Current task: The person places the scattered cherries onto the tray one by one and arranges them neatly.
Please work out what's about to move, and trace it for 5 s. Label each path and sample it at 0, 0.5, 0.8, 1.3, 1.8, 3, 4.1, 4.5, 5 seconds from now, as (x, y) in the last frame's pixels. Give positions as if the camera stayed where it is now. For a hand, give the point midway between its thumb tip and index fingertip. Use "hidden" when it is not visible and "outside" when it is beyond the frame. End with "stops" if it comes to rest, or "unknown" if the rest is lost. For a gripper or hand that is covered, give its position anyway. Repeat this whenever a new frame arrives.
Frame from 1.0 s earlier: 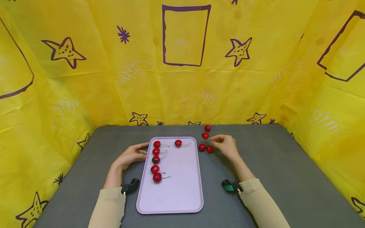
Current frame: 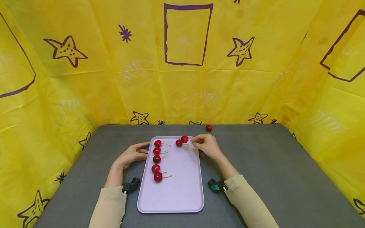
red cherry with stem: (185, 139) (178, 145) (178, 147) stops
right hand: (190, 143) (184, 148) (184, 150) (184, 151) (185, 152) (202, 140) (213, 153) (212, 158) (212, 159)

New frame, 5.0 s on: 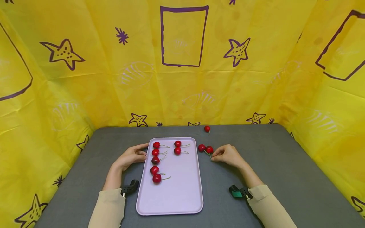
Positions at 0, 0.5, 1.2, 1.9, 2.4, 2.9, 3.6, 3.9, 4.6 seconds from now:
red cherry with dark patch: (209, 149) (209, 149) (208, 148) (208, 142) (202, 141) (193, 144) (179, 153) (176, 156) (177, 159)
right hand: (211, 160) (211, 161) (213, 158) (215, 150) (210, 148) (201, 150) (188, 157) (186, 159) (185, 160)

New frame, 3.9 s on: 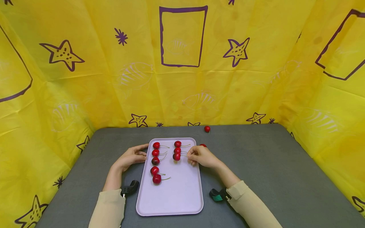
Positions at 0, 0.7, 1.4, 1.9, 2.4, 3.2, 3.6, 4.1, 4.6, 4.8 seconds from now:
right hand: (186, 159) (185, 160) (186, 159) (192, 152) (204, 147) (207, 152) stops

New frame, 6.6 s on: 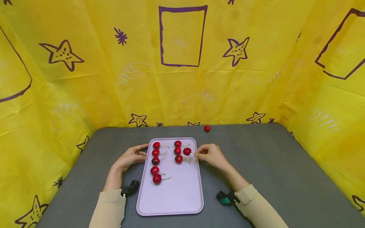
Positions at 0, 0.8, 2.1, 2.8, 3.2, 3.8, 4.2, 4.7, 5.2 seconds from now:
red cherry with stem: (187, 151) (176, 163) (176, 167) stops
right hand: (193, 156) (183, 166) (183, 170) (183, 169) (183, 168) (192, 153) (204, 136) (210, 132) (208, 132)

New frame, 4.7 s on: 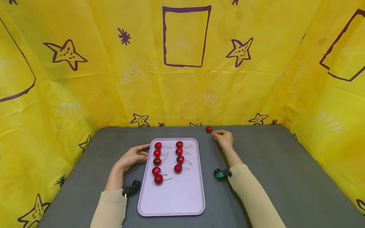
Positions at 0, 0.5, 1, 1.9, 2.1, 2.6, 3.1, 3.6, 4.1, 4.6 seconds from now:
red cherry with stem: (209, 129) (209, 129) (209, 129) (208, 130) (208, 130) (206, 129) (200, 131) (191, 137) (185, 148) (181, 162)
right hand: (212, 133) (210, 133) (210, 133) (210, 134) (210, 134) (208, 133) (201, 135) (193, 141) (187, 152) (184, 165)

